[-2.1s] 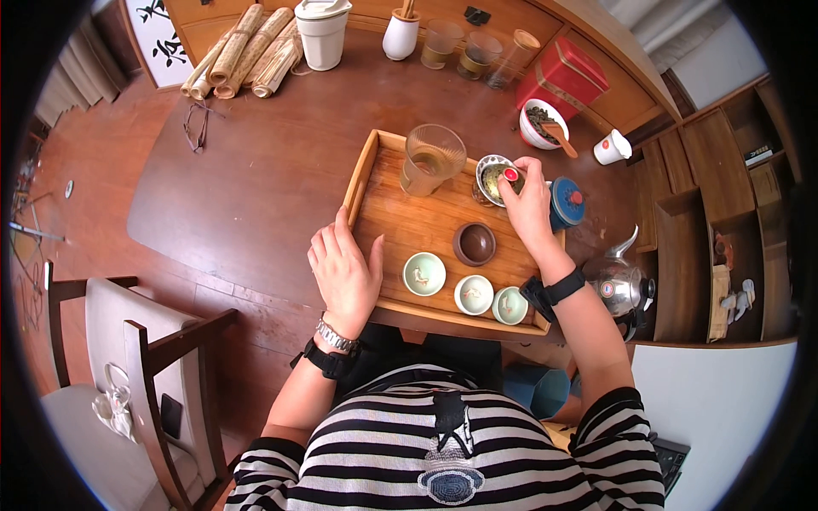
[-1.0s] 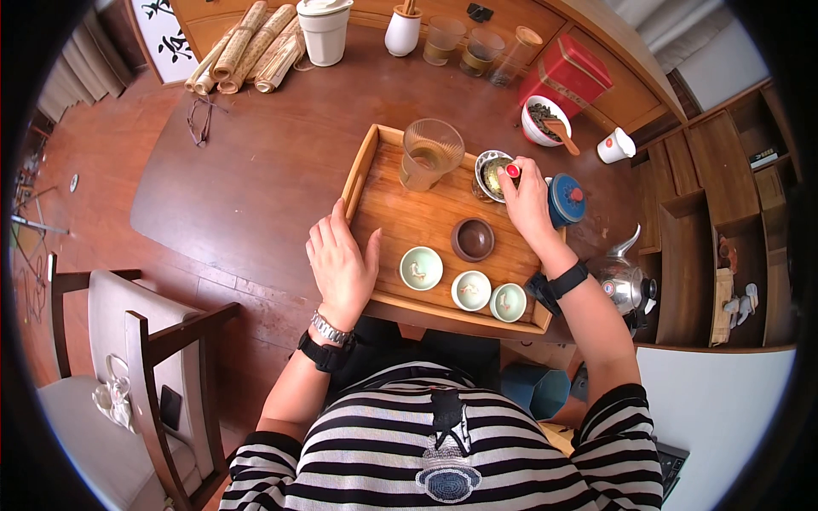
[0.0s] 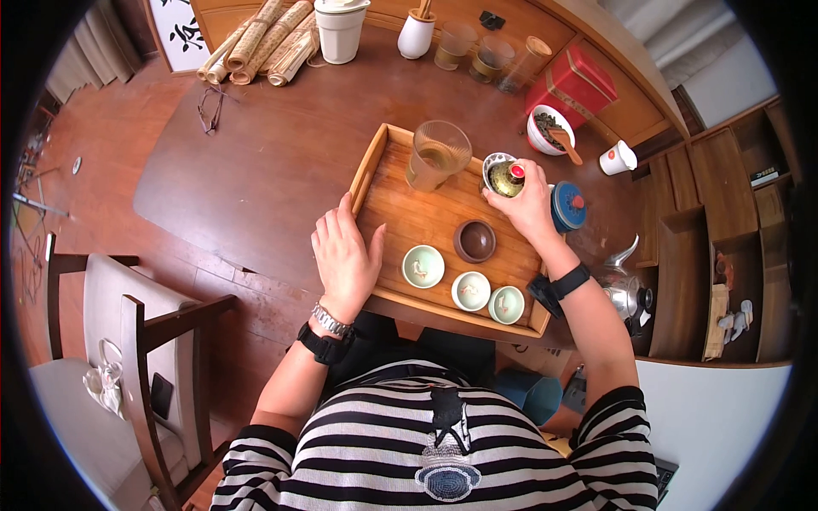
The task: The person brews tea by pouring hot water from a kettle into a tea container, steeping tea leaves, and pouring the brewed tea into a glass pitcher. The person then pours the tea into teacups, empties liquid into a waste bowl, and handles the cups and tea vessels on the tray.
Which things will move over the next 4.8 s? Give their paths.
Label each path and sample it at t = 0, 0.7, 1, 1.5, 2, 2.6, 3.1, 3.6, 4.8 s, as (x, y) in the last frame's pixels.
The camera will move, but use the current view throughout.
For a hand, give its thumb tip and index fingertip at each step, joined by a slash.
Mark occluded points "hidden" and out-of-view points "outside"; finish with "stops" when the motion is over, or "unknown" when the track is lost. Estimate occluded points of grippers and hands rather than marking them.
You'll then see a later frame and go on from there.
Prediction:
patterned gaiwan with red-knobbed lid: (505, 178) (495, 145) (486, 147) (479, 144) (474, 146) (467, 147) (469, 150) (477, 142) (498, 180)
left hand: (377, 227)/(347, 193) (438, 182)/(397, 129) (445, 181)/(430, 136) (438, 177)/(428, 135) (430, 174)/(430, 134) (429, 176)/(430, 135) (428, 175)/(429, 135) (426, 173)/(429, 135) (416, 159)/(428, 135)
right hand: (487, 192)/(515, 164) (484, 172)/(502, 124) (482, 172)/(495, 124) (485, 167)/(487, 120) (484, 166)/(485, 120) (484, 168)/(477, 122) (487, 171)/(477, 124) (484, 167)/(482, 120) (478, 194)/(511, 167)

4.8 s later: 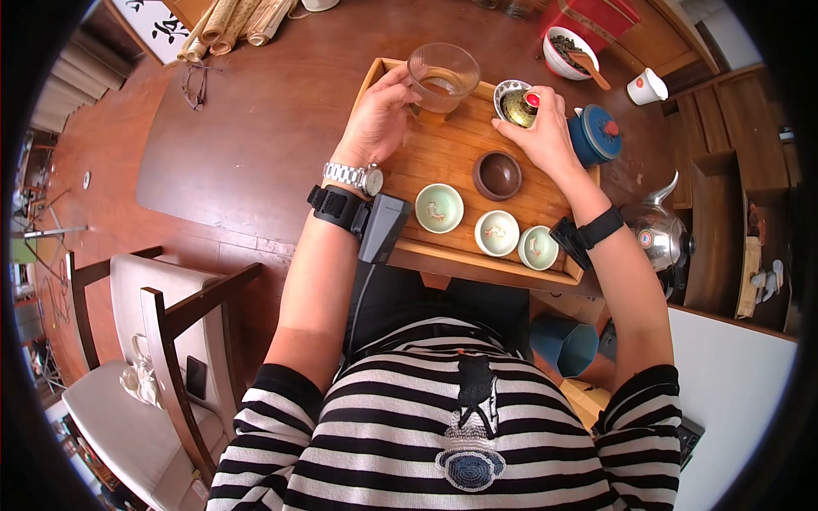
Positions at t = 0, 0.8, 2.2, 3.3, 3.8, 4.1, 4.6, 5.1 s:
ribbed glass pitcher: (441, 80) (439, 80) (460, 92) (508, 141) (517, 144) (518, 144) (517, 145) (472, 127)
brown clay cup: (497, 175) (497, 175) (493, 174) (532, 178) (534, 177) (536, 178) (533, 178) (519, 174)
left hand: (414, 90)/(427, 62) (416, 97)/(425, 63) (472, 130)/(463, 74) (482, 152)/(517, 102) (486, 149)/(531, 107) (489, 150)/(530, 105) (486, 150)/(529, 105) (464, 158)/(469, 97)
right hand: (495, 124)/(530, 92) (520, 102)/(535, 92) (479, 193)/(515, 155) (510, 192)/(548, 158) (509, 191)/(547, 156) (511, 190)/(549, 157) (508, 190)/(547, 157) (493, 192)/(536, 151)

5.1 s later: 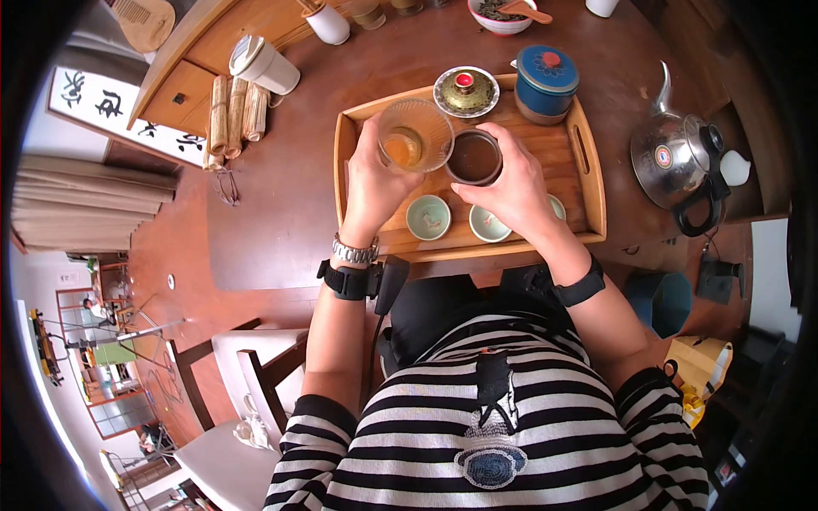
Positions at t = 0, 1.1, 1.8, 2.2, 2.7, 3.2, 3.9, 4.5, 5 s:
ribbed glass pitcher: (413, 138) (374, 140) (376, 139) (375, 138) (374, 139) (374, 138) (374, 138) (379, 141) (490, 162)
brown clay cup: (474, 157) (442, 207) (438, 210) (437, 210) (453, 202) (514, 205) (501, 217) (525, 194) (535, 197)
left hand: (421, 167)/(395, 116) (397, 168)/(362, 137) (398, 166)/(362, 139) (399, 167)/(362, 139) (399, 167)/(363, 140) (396, 165)/(362, 136) (397, 166)/(363, 138) (403, 169)/(367, 132) (472, 183)/(475, 120)
right hand: (460, 184)/(482, 127) (442, 235)/(435, 178) (441, 235)/(428, 180) (441, 235)/(427, 179) (446, 233)/(446, 176) (508, 233)/(511, 174) (516, 234)/(485, 186) (509, 224)/(524, 162) (522, 223)/(541, 163)

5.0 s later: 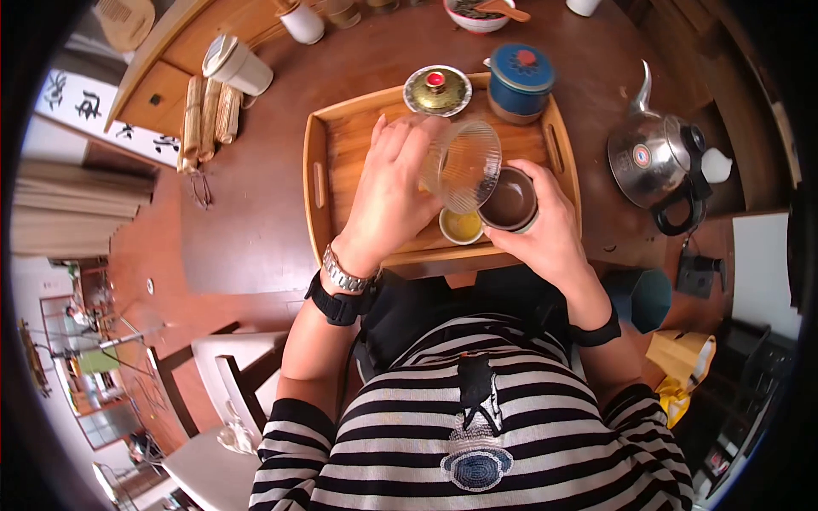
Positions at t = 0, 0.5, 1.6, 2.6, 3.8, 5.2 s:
ribbed glass pitcher: (460, 165) (495, 169) (334, 125) (342, 117) (338, 124) (341, 124)
brown clay cup: (507, 199) (512, 196) (547, 212) (525, 197) (488, 153) (476, 156)
left hand: (442, 186)/(444, 122) (468, 171)/(504, 131) (367, 140)/(335, 111) (367, 137)/(334, 117) (366, 137)/(336, 110) (346, 193)/(307, 176)
right hand: (494, 226)/(514, 164) (501, 220)/(526, 163) (530, 237)/(550, 181) (523, 218)/(499, 187) (478, 178)/(489, 126) (491, 162)/(497, 141)

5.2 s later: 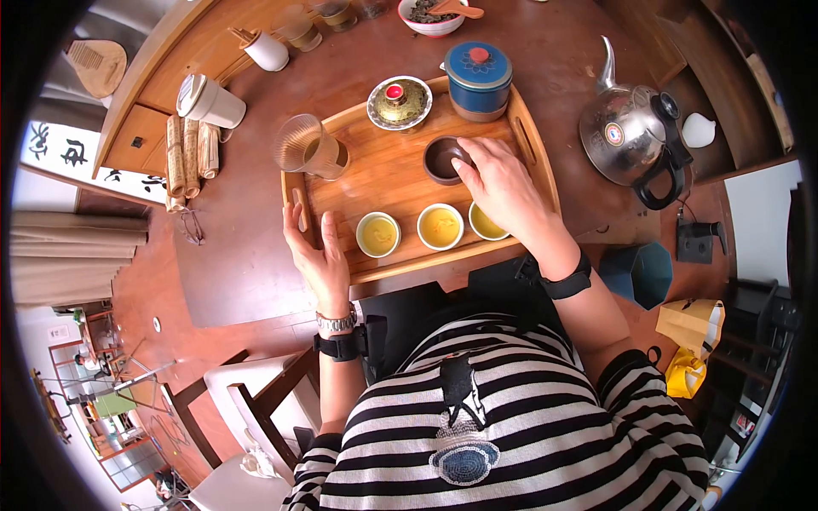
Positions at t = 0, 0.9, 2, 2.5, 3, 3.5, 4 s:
brown clay cup: (446, 160) (418, 175) stops
pale green teacup: (378, 235) (378, 235) (378, 235) (378, 235) (378, 235) (379, 234) (373, 207)
pale green teacup: (489, 220) (492, 216) (441, 165) (425, 165) (429, 170) (494, 195) (491, 195)
left hand: (324, 214)/(286, 203) (335, 217)/(310, 202) (361, 226)/(331, 206) (392, 253)/(350, 207) (396, 257)/(360, 202) (393, 256)/(372, 213) (392, 225)/(362, 188)
right hand: (459, 164)/(463, 143) (487, 238)/(501, 184) (438, 190)/(446, 134) (439, 181)/(414, 142) (442, 186)/(421, 148) (484, 212)/(503, 163) (474, 214)/(498, 161)

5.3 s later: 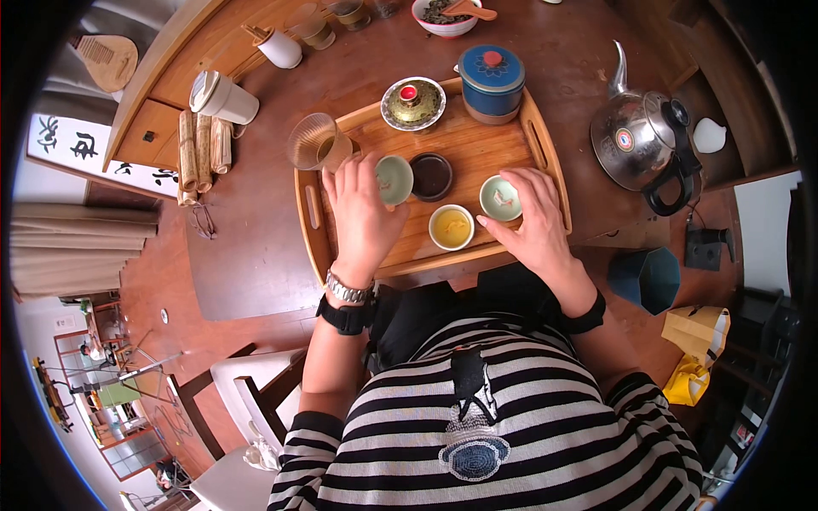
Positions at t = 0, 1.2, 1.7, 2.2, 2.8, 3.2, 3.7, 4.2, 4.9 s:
pale green teacup: (392, 180) (364, 234) (364, 234) (364, 234) (364, 234) (364, 234) (364, 234) hidden hidden
pale green teacup: (451, 227) (451, 227) (451, 227) (452, 226) (452, 226) (454, 225) (426, 215) (396, 202) (407, 172)
blue teapot lid with red knob: (491, 66) (491, 66) (489, 58) (487, 145) (491, 155) stops
left hand: (393, 200)/(383, 157) (453, 257)/(410, 202) (459, 249)/(432, 207) (458, 248)/(434, 206) (461, 243)/(434, 205) (464, 243)/(436, 207) (443, 230)/(413, 201) (415, 213)/(380, 186) (414, 192)/(394, 146)
right hand: (488, 217)/(505, 173) (495, 71)/(505, 44) (490, 54)/(501, 48) (486, 146)/(497, 141) (486, 174)/(501, 152) (490, 216)/(508, 183) (485, 217)/(507, 181) (430, 204)/(441, 148) (441, 200)/(454, 145)

